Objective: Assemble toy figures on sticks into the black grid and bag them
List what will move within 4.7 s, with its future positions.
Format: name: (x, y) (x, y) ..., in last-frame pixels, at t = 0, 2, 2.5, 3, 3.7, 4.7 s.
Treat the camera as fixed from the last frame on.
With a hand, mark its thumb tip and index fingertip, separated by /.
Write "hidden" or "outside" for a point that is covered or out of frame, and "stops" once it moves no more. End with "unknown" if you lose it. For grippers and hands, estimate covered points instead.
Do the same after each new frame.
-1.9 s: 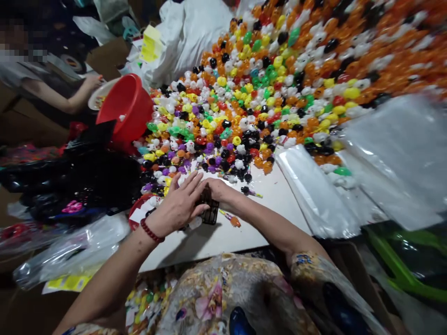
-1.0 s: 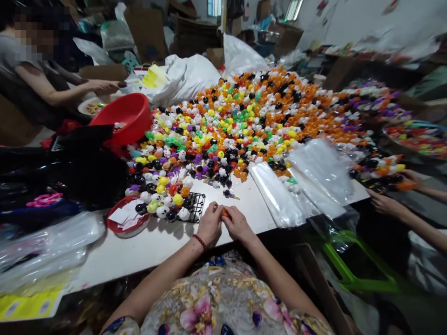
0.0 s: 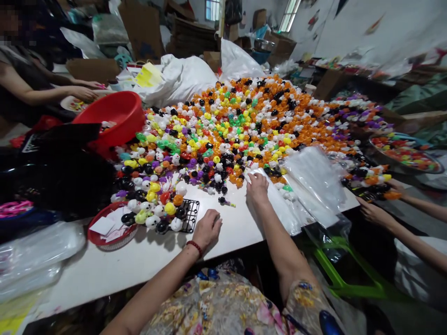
left hand: (218, 220)/(221, 218) (186, 248)/(191, 235) (185, 255)/(192, 240) (193, 218)/(193, 197) (194, 215)/(193, 198) (214, 212)/(214, 218)

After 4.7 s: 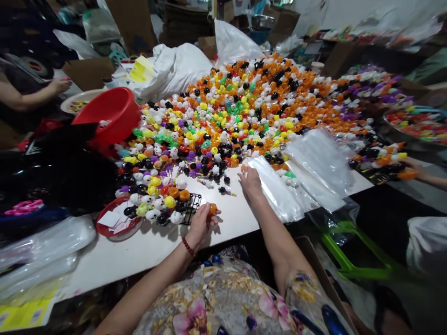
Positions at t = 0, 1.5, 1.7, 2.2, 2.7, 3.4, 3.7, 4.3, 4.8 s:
orange toy figure on a stick: (244, 170) (222, 230) (222, 230) (222, 220) (241, 183) (248, 183) stops
orange pumpkin toy head: (212, 209) (216, 229) (217, 229) (218, 218) (239, 181) (244, 179) stops
black toy figure on a stick: (223, 191) (223, 191) (223, 191) (223, 191) (223, 191) (218, 172) (227, 211) (227, 214) (228, 218)
left hand: (212, 201)/(214, 207) (221, 212)/(217, 227) (220, 216)/(216, 229) (221, 206)/(217, 220) (222, 209)/(222, 214) (220, 206)/(220, 210) (217, 204)/(215, 199) (220, 205)/(217, 211) (224, 207)/(220, 216)
right hand: (240, 174)/(239, 169) (227, 228)/(223, 227) (225, 229)/(222, 230) (226, 223)/(226, 226) (238, 192)/(236, 190) (217, 172)/(214, 166) (218, 206)/(220, 201) (231, 220)/(223, 207) (233, 222)/(224, 213)

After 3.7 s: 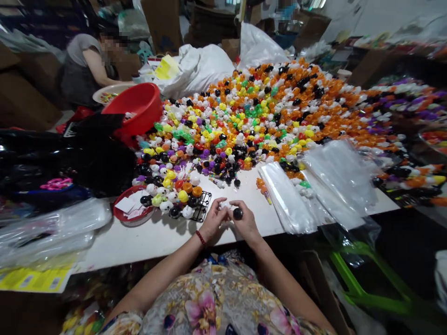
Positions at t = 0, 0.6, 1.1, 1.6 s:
left hand: (228, 205)/(225, 201) (231, 206)/(227, 212) (234, 209)/(229, 217) (233, 212)/(228, 222)
right hand: (229, 207)/(231, 203) (241, 223)/(233, 209) (242, 226)/(233, 215) (234, 225)/(225, 220)

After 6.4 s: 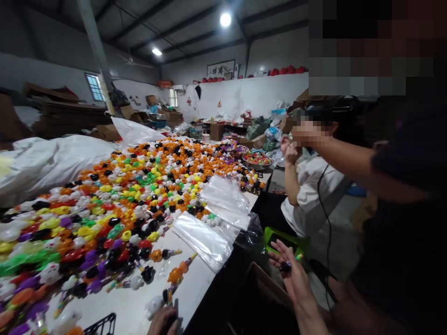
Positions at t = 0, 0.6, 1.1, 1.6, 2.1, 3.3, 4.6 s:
black toy figure on a stick: (285, 268) (294, 264) (243, 291) outside (159, 296) (174, 283) (168, 306)
black toy head: hidden hidden hidden hidden hidden (148, 296) (156, 311)
right hand: (287, 245)/(275, 241) (302, 245)/(293, 236) (236, 271)/(228, 272) outside/(140, 333) (162, 300)/(161, 296) (178, 285)/(175, 279) (171, 307)/(173, 307)

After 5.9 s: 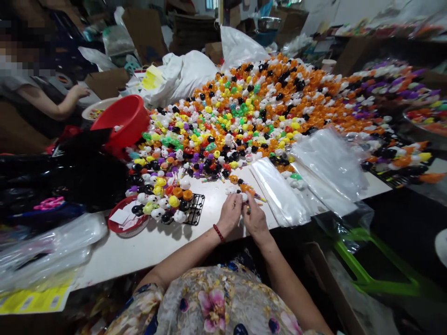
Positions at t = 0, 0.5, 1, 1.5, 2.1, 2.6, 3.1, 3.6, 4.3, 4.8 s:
white toy figure on a stick: (244, 197) (248, 219) (250, 205) (247, 215) (246, 224) (243, 228) (241, 226) (242, 211) (226, 192) (226, 192)
black toy head: hidden hidden (228, 199) (235, 212) (238, 220) (238, 222) (236, 222) (234, 213) (218, 192) (218, 192)
black toy figure on a stick: hidden hidden (214, 185) (214, 185) (214, 185) (214, 185) (214, 185) (209, 178) (276, 202) (281, 212)
left hand: (239, 194)/(240, 201) (231, 175)/(231, 169) (232, 190)/(230, 195) (237, 199)/(238, 208) (240, 206)/(236, 218) (236, 207)/(236, 221) (235, 206)/(234, 218) (212, 187)/(213, 178) (235, 180)/(242, 172) (232, 168)/(235, 171)
right hand: (245, 205)/(242, 190) (247, 224)/(244, 211) (251, 211)/(249, 208) (252, 218)/(246, 214) (249, 227)/(244, 222) (242, 227)/(238, 225) (239, 223)/(242, 224) (256, 201)/(254, 193) (263, 206)/(261, 200) (263, 218)/(258, 213)

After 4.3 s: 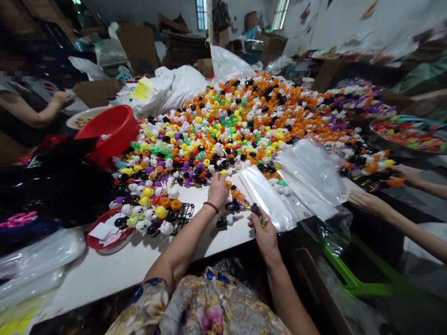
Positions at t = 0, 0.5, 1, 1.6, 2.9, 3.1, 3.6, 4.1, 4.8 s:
black toy figure on a stick: (256, 210) (258, 220) (243, 221) (229, 231) (171, 247) (172, 254) (191, 234) (188, 209) (181, 200)
red toy head: (219, 182) (221, 185) (229, 218) (229, 229) (192, 241) (197, 246) (205, 218) (190, 199) (184, 193)
left hand: (224, 189)/(230, 181) (220, 178)/(224, 180) (230, 211)/(229, 215) (233, 220)/(229, 230) (192, 234)/(193, 238) (196, 241)/(196, 241) (176, 251)/(180, 247) (181, 216)/(185, 202) (177, 214)/(182, 200)
right hand: (250, 214)/(249, 208) (250, 227)/(246, 222) (243, 226)/(238, 217) (236, 234)/(233, 231) (223, 228)/(215, 217) (211, 246)/(204, 243) (200, 233)/(202, 234) (192, 213)/(193, 214) (183, 204)/(181, 201)

